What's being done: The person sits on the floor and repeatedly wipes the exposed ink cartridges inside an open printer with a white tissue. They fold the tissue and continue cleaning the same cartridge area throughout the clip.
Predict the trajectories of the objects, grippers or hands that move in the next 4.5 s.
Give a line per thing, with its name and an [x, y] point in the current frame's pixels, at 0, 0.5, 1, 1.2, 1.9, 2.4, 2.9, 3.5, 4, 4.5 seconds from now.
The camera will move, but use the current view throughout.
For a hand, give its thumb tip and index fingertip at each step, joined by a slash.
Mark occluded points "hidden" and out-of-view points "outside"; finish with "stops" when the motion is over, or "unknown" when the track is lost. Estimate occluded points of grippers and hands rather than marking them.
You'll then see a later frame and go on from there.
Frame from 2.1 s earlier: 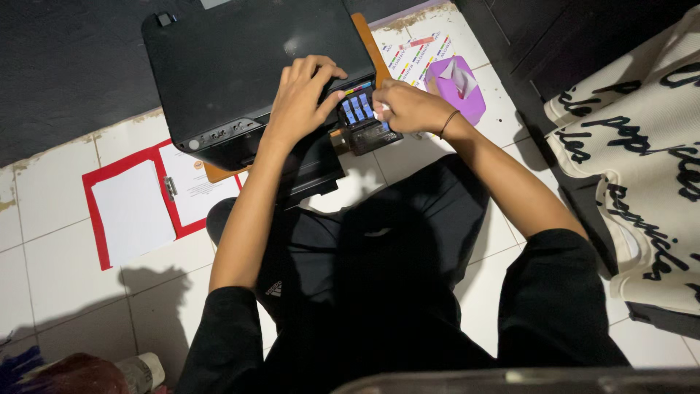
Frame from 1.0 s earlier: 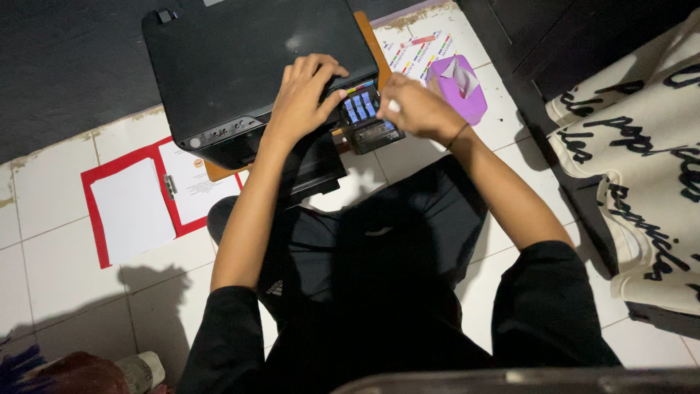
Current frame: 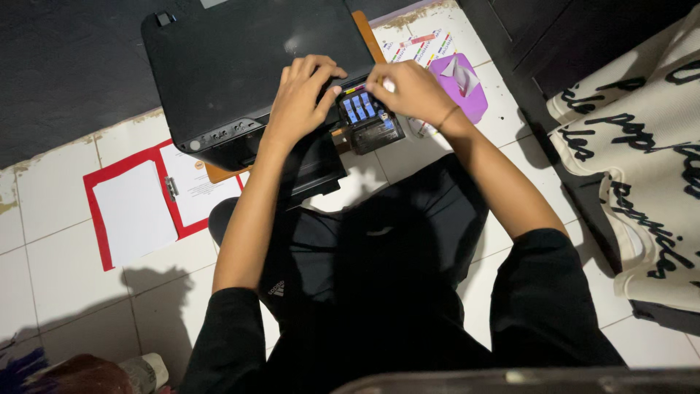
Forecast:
crumpled white tissue: [388, 85] [388, 96] [369, 101] [366, 102] [373, 99] [391, 84] [377, 99] [368, 95] [378, 102] [378, 98]
left hand: [338, 91]/[342, 76] [343, 95]/[344, 76] [344, 96]/[346, 77] [343, 96]/[346, 78] [341, 97]/[346, 78] [342, 97]/[345, 78] [374, 129]/[363, 65] [362, 98]/[356, 88] [373, 115]/[369, 88] [369, 83]/[359, 68]
right hand: [371, 89]/[371, 89] [375, 95]/[370, 89] [371, 106]/[364, 103] [372, 105]/[368, 99] [375, 102]/[369, 99] [382, 84]/[378, 67] [381, 113]/[386, 56] [377, 108]/[377, 69] [382, 95]/[376, 85] [378, 108]/[385, 88]

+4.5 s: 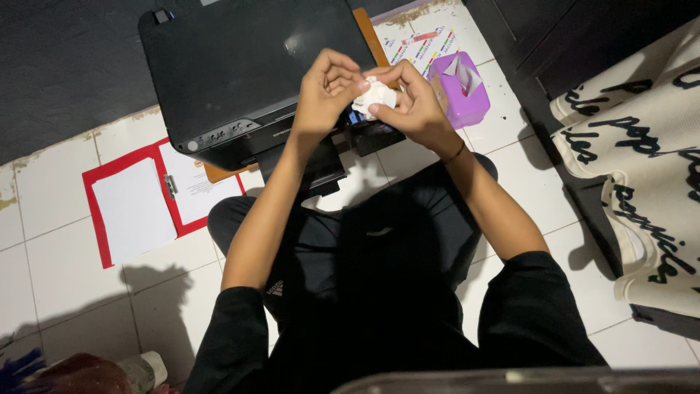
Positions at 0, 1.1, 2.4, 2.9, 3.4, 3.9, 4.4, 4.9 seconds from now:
crumpled white tissue: [375, 98] [362, 103] [363, 102] [363, 102] [360, 102] [370, 110] [366, 111] [378, 88]
left hand: [366, 83]/[356, 68] [340, 92]/[341, 73] stops
right hand: [375, 108]/[383, 88] [367, 106]/[364, 99] [375, 109]/[364, 101] [375, 109]/[367, 99] [375, 106]/[365, 100] [384, 113]/[370, 110] [379, 111]/[367, 110] [387, 94]/[379, 82]

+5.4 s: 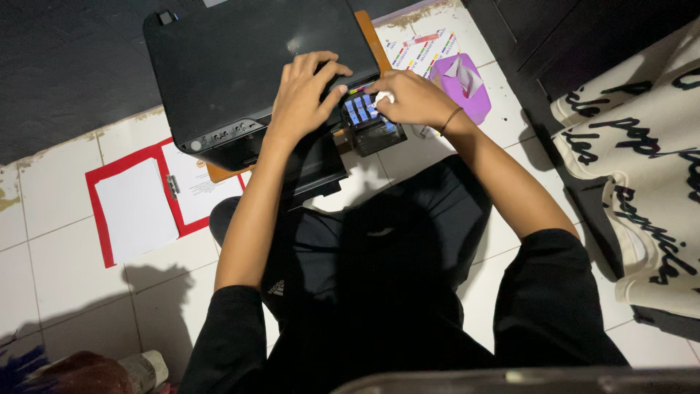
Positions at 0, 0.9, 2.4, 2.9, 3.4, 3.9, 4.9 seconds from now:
crumpled white tissue: [383, 98] [387, 102] [393, 123] [392, 121] [385, 125] [409, 97] [396, 103]
blue ink tank cap: [370, 105] [372, 109] [381, 129] stops
left hand: [346, 90]/[346, 74] [348, 96]/[346, 75] [351, 96]/[347, 75] [350, 98]/[346, 75] [350, 98]/[347, 77] [349, 96]/[345, 77] [390, 106]/[384, 90]
right hand: [385, 102]/[371, 90] [383, 106]/[375, 103] [398, 128]/[395, 119] [392, 126]/[396, 119] [388, 125]/[390, 119] [410, 96]/[408, 95] [413, 88]/[400, 82]

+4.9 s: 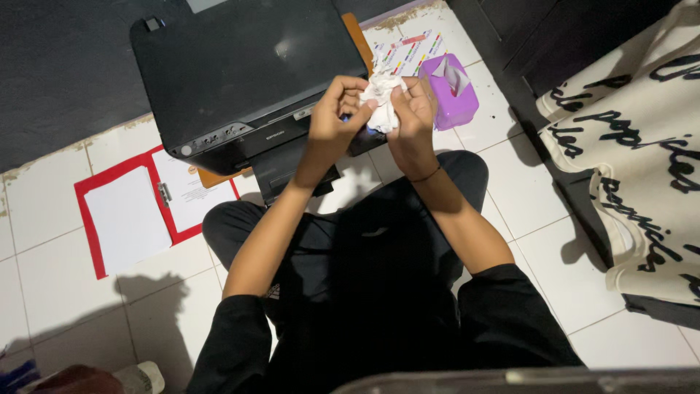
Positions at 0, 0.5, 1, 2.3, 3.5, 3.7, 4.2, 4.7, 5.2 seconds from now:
crumpled white tissue: [382, 101] [371, 83] [408, 53] hidden hidden hidden hidden hidden hidden
folded white tissue: [452, 74] [452, 74] hidden [450, 63] outside [394, 44] [367, 44] [344, 49] [359, 76]
left hand: [376, 104]/[369, 88] [365, 88]/[363, 77] [389, 67]/[398, 53] [372, 28]/[373, 16] [394, 45]/outside [371, 49]/outside [351, 59]/[343, 24] [315, 51]/[318, 36] [297, 72]/[317, 46]
right hand: [397, 86]/[385, 81] [392, 84]/[380, 72] [409, 65]/[413, 42] [431, 68]/[439, 60] outside outside outside [387, 53]/[378, 45] [428, 51]/[395, 49]

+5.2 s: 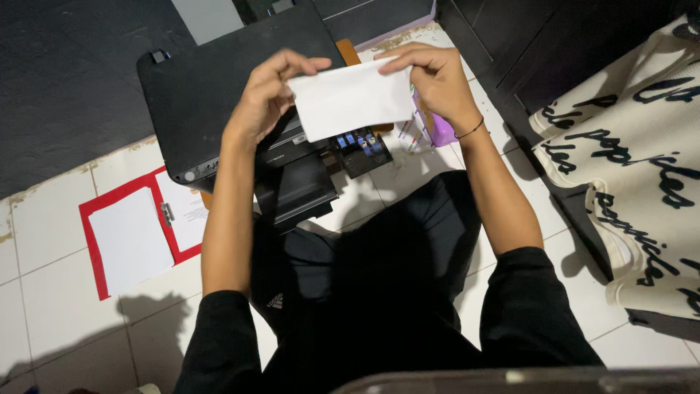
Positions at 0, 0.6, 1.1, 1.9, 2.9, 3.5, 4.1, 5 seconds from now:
folded white tissue: [352, 98] [353, 92] [378, 87] [380, 120] [374, 139] [366, 136] [388, 114] [366, 116]
left hand: [293, 97]/[311, 73] [340, 76]/[352, 60] [341, 60]/[385, 69] [336, 118]/[336, 98] [337, 123]/[338, 99] [337, 123]/[338, 98] [337, 123]/[339, 101] [352, 106]/[348, 99]
right hand: [417, 74]/[385, 73] [370, 78]/[368, 45] [374, 102]/[372, 74] [397, 130]/[377, 117] [392, 144]/[364, 139] [382, 140]/[362, 134] [387, 102]/[376, 101] [389, 100]/[366, 94]

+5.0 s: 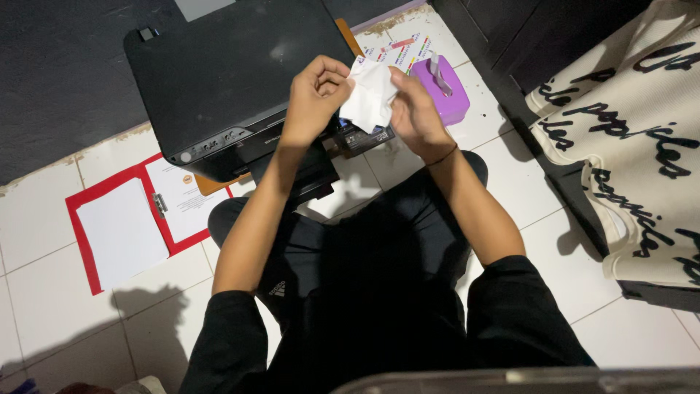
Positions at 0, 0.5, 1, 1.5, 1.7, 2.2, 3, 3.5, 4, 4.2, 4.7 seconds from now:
folded white tissue: [367, 94] [365, 109] [366, 111] [368, 106] [394, 71] [377, 116] [376, 123] [378, 127] [377, 126] [394, 106] [379, 119]
left hand: [353, 83]/[349, 76] [351, 87]/[347, 82] [355, 90]/[356, 87] [365, 89]/[359, 79] [349, 82]/[345, 70] [339, 97]/[343, 87] [352, 120]/[357, 95] stops
right hand: [392, 76]/[367, 71] [378, 89]/[367, 79] [378, 92]/[371, 93] [373, 92]/[370, 85] [399, 78]/[399, 72] [382, 135]/[371, 125] [377, 144]/[368, 137] [379, 137]/[373, 136] [385, 134]/[381, 132] [397, 116]/[390, 112] [378, 143]/[375, 134]

